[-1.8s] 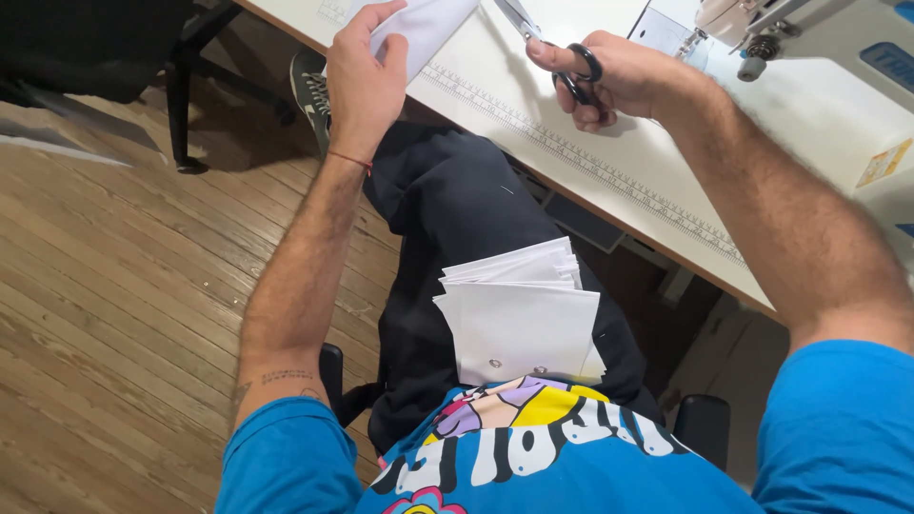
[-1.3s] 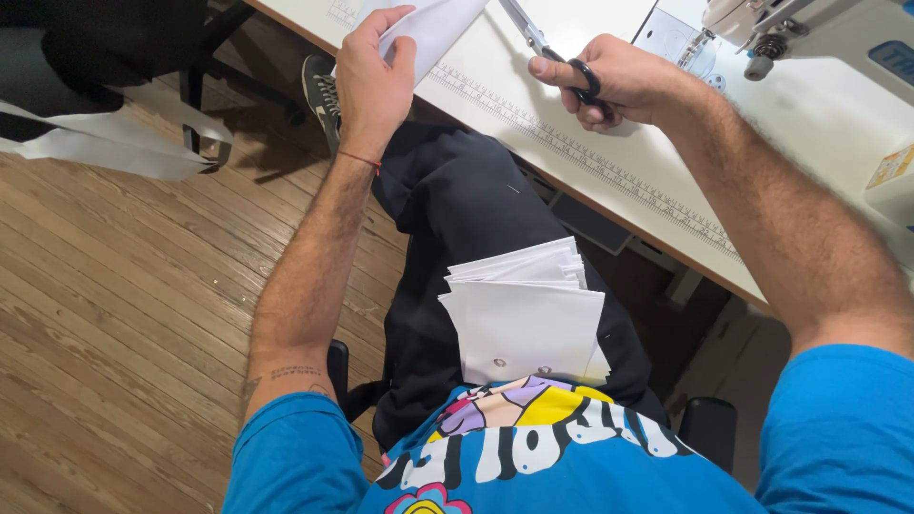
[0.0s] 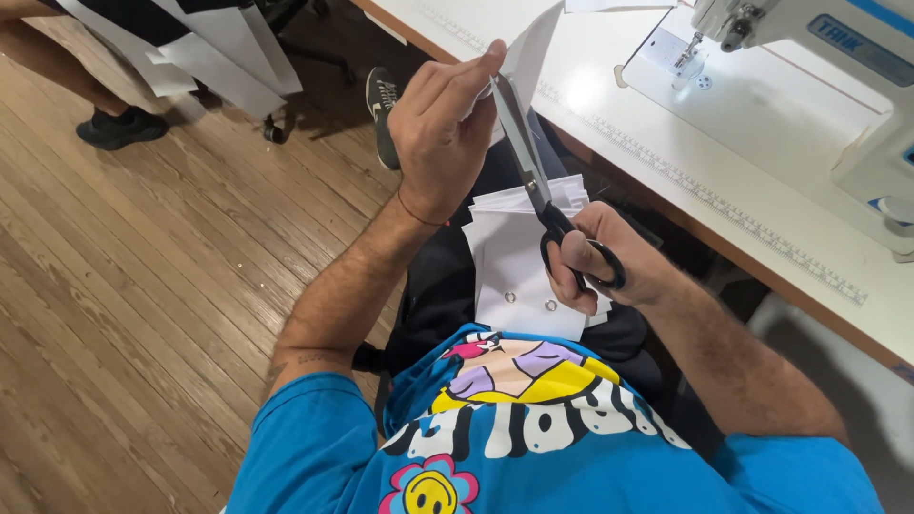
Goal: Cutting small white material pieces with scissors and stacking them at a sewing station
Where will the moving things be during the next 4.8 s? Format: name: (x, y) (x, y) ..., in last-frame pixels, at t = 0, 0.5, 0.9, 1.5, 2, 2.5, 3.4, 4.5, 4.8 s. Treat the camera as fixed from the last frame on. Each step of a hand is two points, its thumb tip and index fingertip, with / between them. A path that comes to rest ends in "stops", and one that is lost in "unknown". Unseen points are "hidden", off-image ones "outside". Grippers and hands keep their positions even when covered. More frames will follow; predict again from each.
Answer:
black-handled scissors: (534, 188) (541, 187) (731, 153) (670, 207) (730, 187) (714, 186) (673, 141) (662, 157) (585, 217)
white fabric piece with eyelets: (524, 69) (504, 54) (538, 108) (543, 256) (532, 264) stops
white fabric piece with eyelets: hidden hidden hidden hidden hidden outside outside (471, 39) (448, 206)
white fabric piece with eyelets: hidden hidden hidden hidden hidden hidden outside outside (520, 157)
left hand: (483, 72)/(497, 48) (493, 68)/(491, 41) (495, 67)/(496, 62) (313, 137)/(305, 121) (450, 109)/(445, 71) (619, 55)/(626, 12) (548, 25)/(539, 31) outside (416, 120)/(416, 123)
right hand: (571, 250)/(569, 292) (544, 248)/(553, 289) (658, 213)/(625, 184) (589, 235)/(604, 256) (671, 221)/(669, 230) (650, 219)/(649, 217) (623, 186)/(629, 181) (680, 203)/(614, 250) (619, 260)/(569, 313)

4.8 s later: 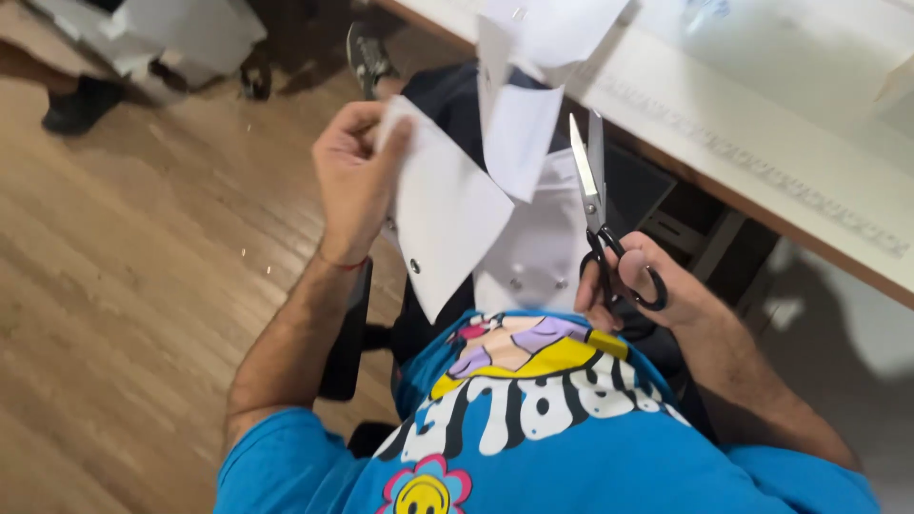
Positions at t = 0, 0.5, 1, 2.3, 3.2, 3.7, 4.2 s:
black-handled scissors: (593, 211) (625, 242) (663, 261) (532, 197) (589, 231) (535, 302) (528, 302)
white fabric piece with eyelets: (440, 207) (502, 128) hidden (446, 174) (447, 237) (465, 233) (459, 233)
white fabric piece with eyelets: (517, 126) hidden hidden (580, 105) stops
left hand: (391, 116)/(391, 120) (427, 48)/(395, 96) unknown
right hand: (634, 265)/(581, 313) (670, 310)/(602, 329) (701, 327)/(628, 347) (538, 230)/(545, 284) (627, 286)/(594, 337) (629, 334)/(590, 408) (606, 346)/(588, 405)

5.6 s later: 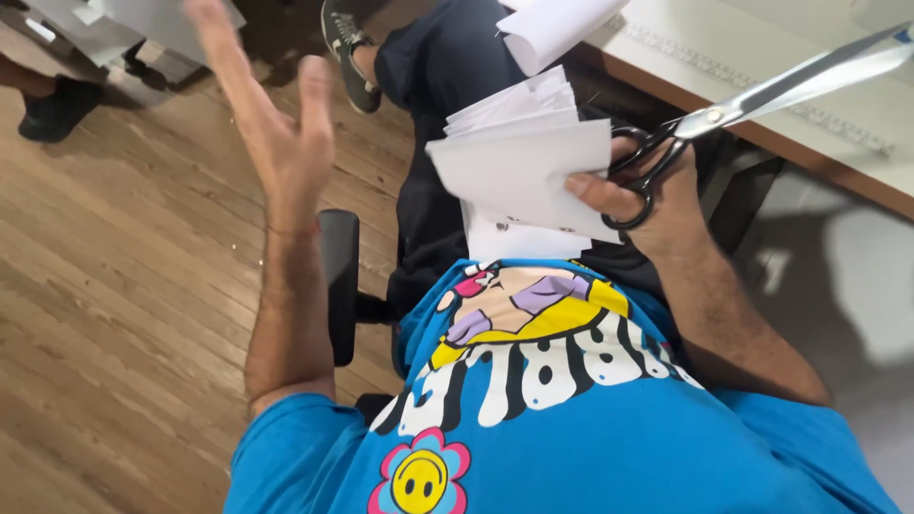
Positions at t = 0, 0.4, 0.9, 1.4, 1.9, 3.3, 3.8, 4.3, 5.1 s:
black-handled scissors: (711, 117) (630, 131) (670, 151) (561, 183) (563, 178) (711, 98) (737, 79) (742, 76) (529, 48)
white fabric piece with eyelets: (526, 174) (513, 180) (488, 175) (494, 191) (496, 192) (525, 190) stops
white fabric piece with eyelets: (560, 26) (560, 26) (560, 26) (560, 26) (560, 26) (560, 26) outside hidden hidden
left hand: (320, 68)/(221, 21) (487, 172)/(491, 158) (459, 147)/(459, 132) (479, 161)/(467, 133) (479, 162)/(469, 136) outside/(553, 26) (617, 0)/outside outside unknown
right hand: (569, 186)/(581, 160) (547, 180)/(576, 173) (593, 196)/(685, 233) (535, 229)/(594, 242) (536, 221)/(590, 239) (645, 142)/(667, 186) (675, 119)/(679, 164) (683, 116)/(684, 165) (554, 66)/(515, 165)

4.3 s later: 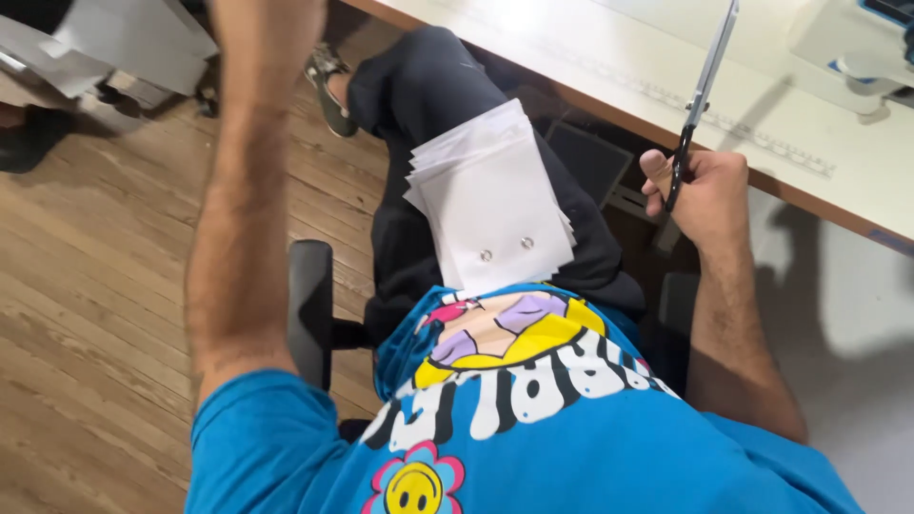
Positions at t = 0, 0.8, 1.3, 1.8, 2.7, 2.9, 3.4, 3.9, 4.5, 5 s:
black-handled scissors: (695, 110) (487, 91) (700, 81) (590, 97) (536, 90) (531, 91) (524, 98) (526, 97) (526, 96) (540, 83)
white fabric piece with eyelets: hidden hidden hidden (465, 64) (440, 69) (445, 73) (453, 79) (460, 85) stops
right hand: (643, 147)/(647, 192) (510, 112)/(483, 198) (717, 111)/(627, 175) (603, 117)/(642, 173) (560, 84)/(589, 152) (551, 88)/(579, 156) (524, 114)/(552, 175) (519, 118)/(548, 175) (516, 121)/(543, 175) (538, 108)/(548, 172)

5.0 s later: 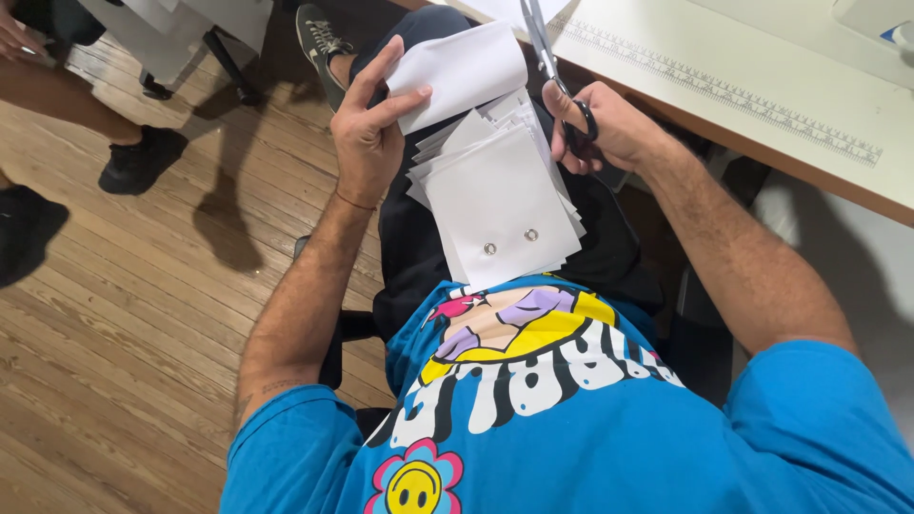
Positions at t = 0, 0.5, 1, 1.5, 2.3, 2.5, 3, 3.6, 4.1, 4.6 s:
black-handled scissors: (548, 63) (538, 73) (558, 44) outside (765, 97) (679, 74) (642, 75) (712, 122) (584, 201) (598, 205)
white fabric piece with eyelets: (457, 74) (460, 77) (453, 75) (522, 80) (508, 173) (477, 245) (511, 208) (504, 183) (541, 206) (544, 217)
left hand: (408, 91)/(430, 95) (410, 92)/(433, 98) (404, 87)/(427, 96) (418, 108)/(346, 23) (481, 162)/(461, 143) (498, 192)/(479, 172) (542, 188)/(482, 76) (466, 136)/(474, 118) (496, 196)/(502, 165) (509, 213)/(511, 182)
right hand: (546, 92)/(557, 160) (532, 100)/(554, 168) (553, 70)/(546, 129) (600, 43)/(615, 32) (557, 159)/(569, 99) (509, 159)/(519, 135) (534, 128)/(526, 123) (663, 206)/(650, 213) (536, 269)/(625, 277) (551, 267)/(643, 288)

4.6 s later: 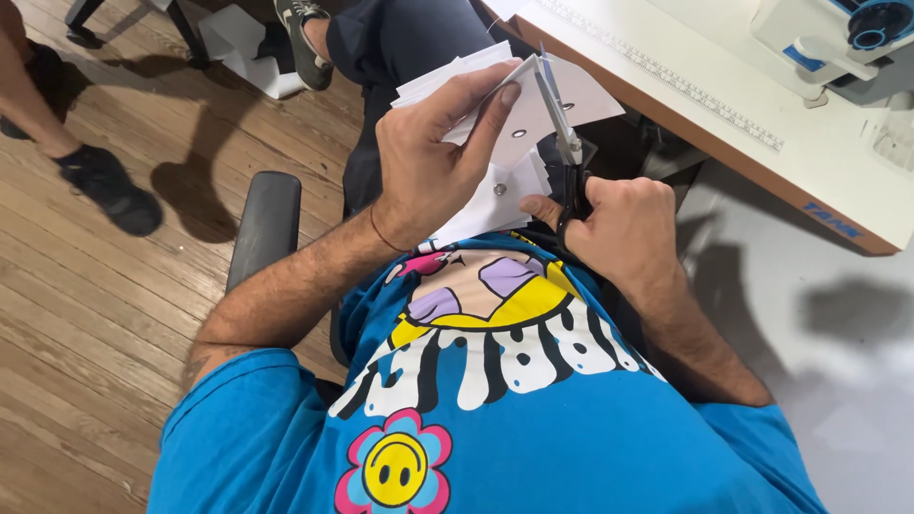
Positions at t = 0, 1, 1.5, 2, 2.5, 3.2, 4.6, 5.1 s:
black-handled scissors: (570, 147) (727, 104) (616, 115) (588, 119) (637, 92) (626, 108) (578, 164) (670, 157)
white fabric piece with eyelets: (540, 111) (487, 158) (470, 172) (477, 157) (515, 153) stops
stack of white fabric pieces: (474, 157) (474, 157) (474, 157) (494, 128) (552, 125) stops
right hand: (523, 205)/(602, 228) (660, 141)/(649, 186) (555, 150)/(556, 167) (527, 155)/(530, 155) (590, 122)/(586, 154) (582, 138)/(579, 165) (597, 235)/(544, 258) (618, 173)/(703, 192)

